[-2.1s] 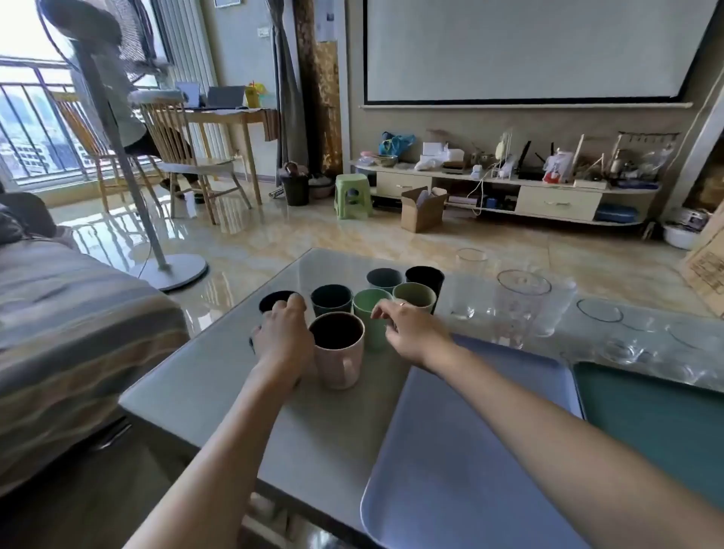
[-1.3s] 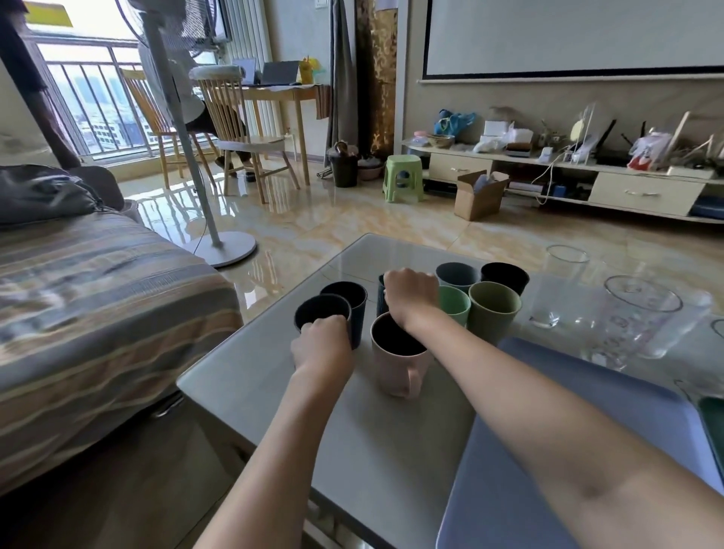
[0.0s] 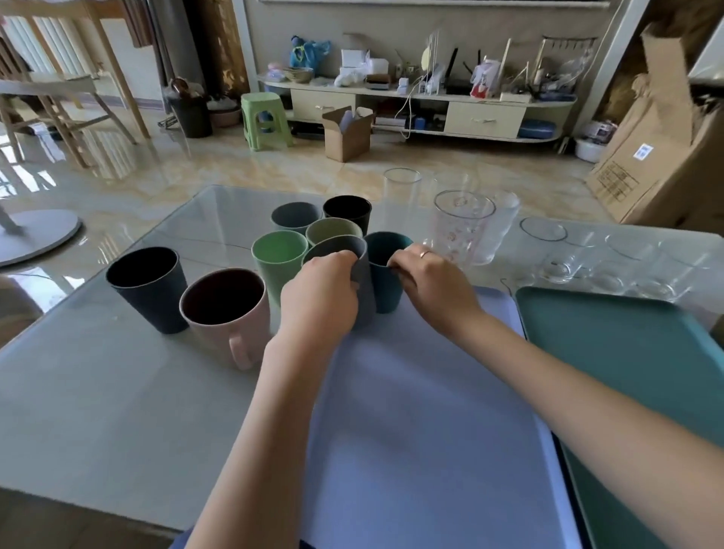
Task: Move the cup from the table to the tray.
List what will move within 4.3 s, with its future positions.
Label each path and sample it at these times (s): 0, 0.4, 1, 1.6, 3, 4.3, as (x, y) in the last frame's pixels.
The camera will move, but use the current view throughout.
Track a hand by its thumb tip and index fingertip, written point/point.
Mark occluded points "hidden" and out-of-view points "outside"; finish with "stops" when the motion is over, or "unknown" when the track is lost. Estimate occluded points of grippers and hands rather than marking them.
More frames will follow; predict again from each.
dark grey ribbed cup: (346, 280) (347, 299) (376, 316) (374, 309) stops
mint green cup: (281, 263) (281, 263) (281, 263) (270, 252) (286, 324) (321, 435)
olive green ribbed cup: (334, 232) (334, 232) (334, 232) (334, 232) (350, 264) (371, 362)
left hand: (351, 275)/(350, 272) (347, 287)/(352, 276) (351, 288)/(342, 278) (316, 246)/(314, 256) (295, 266)/(295, 224) (358, 397)/(350, 382)
right hand: (399, 263)/(395, 264) (383, 315)/(403, 259) (356, 353)/(388, 311) (377, 329)/(409, 280) (366, 252)/(354, 246) (342, 474)/(373, 378)

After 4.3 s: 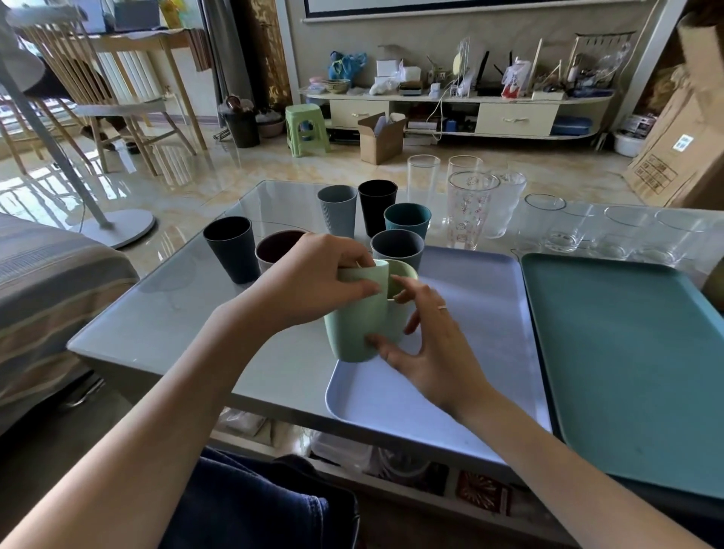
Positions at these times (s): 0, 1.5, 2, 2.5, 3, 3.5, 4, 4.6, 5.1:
mint green cup: (355, 311) (374, 350) stops
navy blue cup: (233, 249) (233, 244) (228, 244) (220, 177) (327, 203) (336, 212) (324, 233) (343, 236) (407, 242)
light grey-blue ribbed cup: (337, 211) (337, 211) (336, 214) (296, 175) (354, 149) (363, 137) (343, 154) (372, 153) (480, 178)
black cup: (378, 206) (370, 211) (380, 223) (337, 200) (406, 184) (426, 166) (463, 237) (448, 240) (457, 226)
left hand: (379, 284)/(374, 275) (219, 259)/(233, 230) (233, 250)/(236, 247) (237, 205)/(256, 172) (326, 187)/(330, 153) (341, 160)/(334, 152) (332, 153)/(323, 153) (367, 154)/(359, 155) (455, 174)/(442, 158)
right hand: (369, 339)/(390, 279) (357, 196)/(349, 180) (358, 203)/(350, 210) (328, 169)/(318, 174) (382, 165)/(375, 166) (413, 151)/(394, 115) (451, 227)/(449, 208) (429, 225)/(445, 195) (451, 209)/(487, 163)

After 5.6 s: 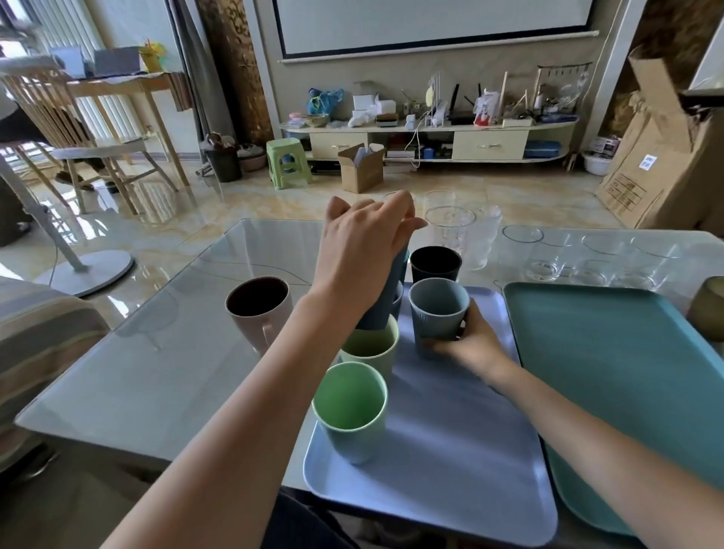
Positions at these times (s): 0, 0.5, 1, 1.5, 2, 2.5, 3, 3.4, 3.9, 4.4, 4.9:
navy blue cup: (381, 289) (399, 292) (467, 346) (439, 358) (432, 349) stops
light grey-blue ribbed cup: (437, 316) (431, 299) stops
pink mug: (261, 312) (261, 312) (261, 312) (261, 312) (261, 312) (263, 319) (249, 265) (355, 242) (492, 379) (430, 428) (425, 424)
left hand: (423, 213)/(402, 211) (444, 217)/(420, 221) (510, 309)/(500, 304) (422, 365)/(427, 370) (354, 283)/(375, 284) (259, 316)/(262, 321) (254, 268)/(255, 266) (351, 238)/(338, 216) (500, 364)/(446, 357) (433, 373)/(403, 375) (418, 367)/(397, 372)
right hand: (417, 337)/(443, 298) (436, 318)/(473, 251) (455, 355)/(482, 291) (428, 389)/(445, 317) (431, 374)/(438, 302) (272, 300)/(295, 317) (268, 253)/(268, 281) (402, 215)/(405, 259) (564, 341)/(621, 399) (487, 419)/(519, 485) (483, 420)/(482, 466)

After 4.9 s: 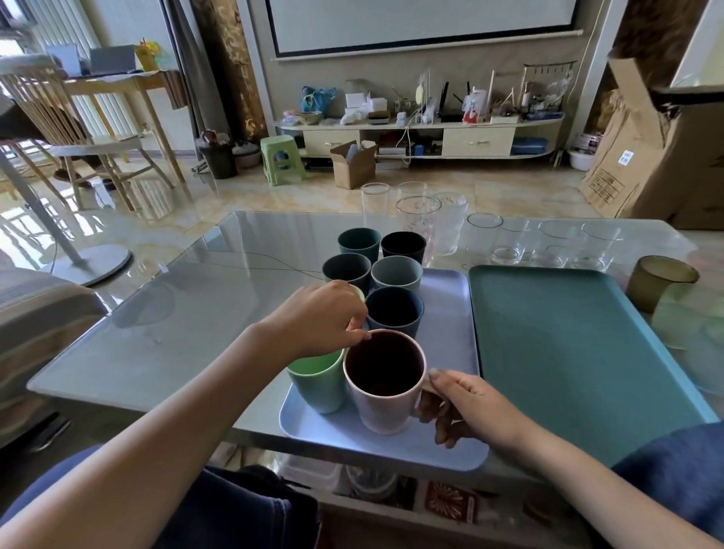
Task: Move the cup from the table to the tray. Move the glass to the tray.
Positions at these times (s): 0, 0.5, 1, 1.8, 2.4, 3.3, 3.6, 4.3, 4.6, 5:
pink floral glass: (417, 222) (417, 222) (417, 222) (412, 225) (437, 232) (440, 243) stops
tall clear glass: (377, 206) (377, 206) (377, 206) (377, 206) (377, 206) (377, 206) (377, 206) (367, 172) (368, 115) (423, 154)
tall clear glass: (412, 198) (412, 198) (412, 198) (412, 198) (412, 198) (412, 198) (412, 198) (404, 157) (428, 111) (511, 159)
left hand: (373, 326)/(355, 331) (289, 329)/(289, 336) (289, 364)/(297, 362) (283, 347)/(282, 354) (285, 354)/(283, 357) (290, 223)/(289, 234) (374, 213)/(370, 166) (383, 184)/(373, 151) (393, 103)/(371, 57) (461, 139)/(446, 73)
right hand: (425, 368)/(422, 404) (461, 386)/(463, 348) (465, 373)/(452, 342) (426, 223)/(418, 210) (449, 220)/(443, 222) (446, 186)/(444, 181) (399, 208)/(406, 168) (385, 174)/(399, 142) (412, 104)/(431, 45) (480, 176)/(525, 75)

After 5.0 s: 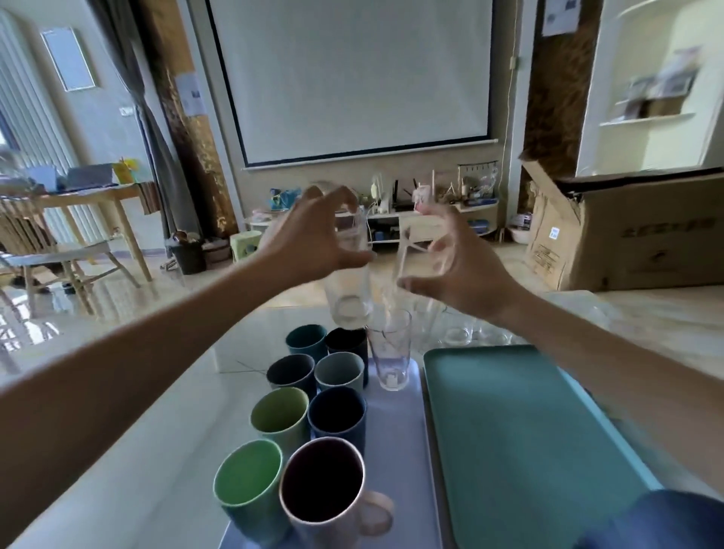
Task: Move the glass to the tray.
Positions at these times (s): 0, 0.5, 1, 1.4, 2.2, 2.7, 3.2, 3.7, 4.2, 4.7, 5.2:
tall clear glass: (347, 272) (401, 354) (398, 383) (392, 381) (383, 374) stops
tall clear glass: (420, 272) (455, 377) (455, 400) (426, 412) (386, 407) stops
frosted textured glass: (423, 320) (423, 320) (423, 320) (423, 320) (423, 320) (423, 320) (393, 297) (353, 254) (431, 385) (404, 469) (389, 480)
left hand: (376, 258)/(359, 208) (425, 347)/(410, 303) (423, 374)/(405, 334) (416, 375)/(392, 319) (360, 423)/(356, 410) (352, 397)/(353, 400) (312, 334)/(321, 337) (347, 297)/(316, 251) (406, 441)/(397, 402) (347, 498)/(349, 488) (344, 497)/(352, 493)
right hand: (395, 288)/(419, 209) (429, 369)/(451, 297) (432, 390)/(447, 321) (403, 414)/(417, 332) (375, 400)/(383, 354) (375, 282)/(389, 262) (379, 311)/(380, 285) (344, 254)/(343, 216) (408, 380)/(388, 308) (385, 492)/(361, 426) (365, 515)/(352, 430)

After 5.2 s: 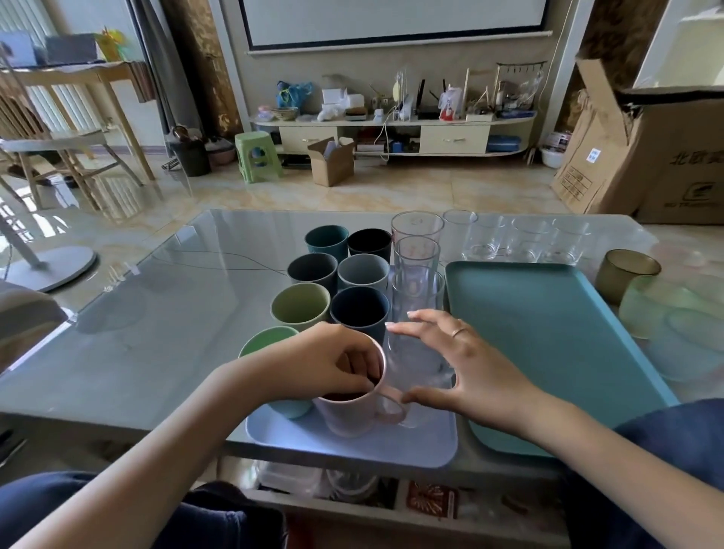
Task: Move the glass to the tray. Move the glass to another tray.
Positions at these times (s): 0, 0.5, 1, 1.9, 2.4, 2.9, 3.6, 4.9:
mint green cup: (278, 368) (278, 368) (274, 371) (269, 374) (269, 374) (256, 337) (246, 299) (265, 296)
olive green ribbed cup: (301, 309) (301, 309) (301, 309) (301, 309) (301, 309) (284, 283) (271, 253) (294, 250)
navy blue cup: (360, 312) (360, 312) (360, 312) (360, 312) (360, 312) (337, 284) (316, 252) (331, 249)
light grey-blue ribbed cup: (363, 274) (363, 274) (363, 274) (363, 274) (363, 274) (340, 252) (322, 228) (346, 227)
black cup: (370, 243) (370, 243) (370, 243) (370, 243) (370, 243) (348, 229) (329, 210) (356, 206)
pink mug: (350, 385) (339, 383) (339, 383) (339, 383) (339, 383) (318, 341) (300, 301) (309, 299)
pink floral glass: (416, 237) (416, 237) (416, 237) (416, 237) (416, 237) (390, 220) (366, 202) (393, 210)
tall clear glass: (416, 275) (416, 275) (416, 275) (416, 275) (416, 275) (385, 249) (363, 224) (381, 232)
tall clear glass: (417, 303) (417, 303) (417, 303) (417, 303) (417, 303) (385, 272) (360, 239) (369, 241)
frosted textured glass: (419, 371) (412, 373) (412, 373) (412, 373) (412, 373) (383, 330) (357, 290) (358, 289)
lavender tray: (359, 349) (359, 349) (359, 349) (359, 349) (356, 350) (335, 318) (319, 287) (337, 286)
dark green tray: (543, 345) (543, 345) (543, 345) (543, 345) (543, 345) (543, 345) (543, 345) (491, 356)
left hand: (374, 382)/(383, 378) (282, 298)/(293, 293) (280, 334)/(278, 311) (228, 343)/(233, 346) (247, 396)/(250, 407) (243, 357)/(246, 376) (237, 336)/(241, 364) (425, 355)/(435, 324)
right hand: (396, 398)/(385, 323) (436, 415)/(436, 329) (408, 397)/(416, 360) (453, 415)/(474, 449) (452, 438)/(454, 460) (420, 385)/(417, 396) (389, 347)/(387, 361) (524, 381)/(503, 348)

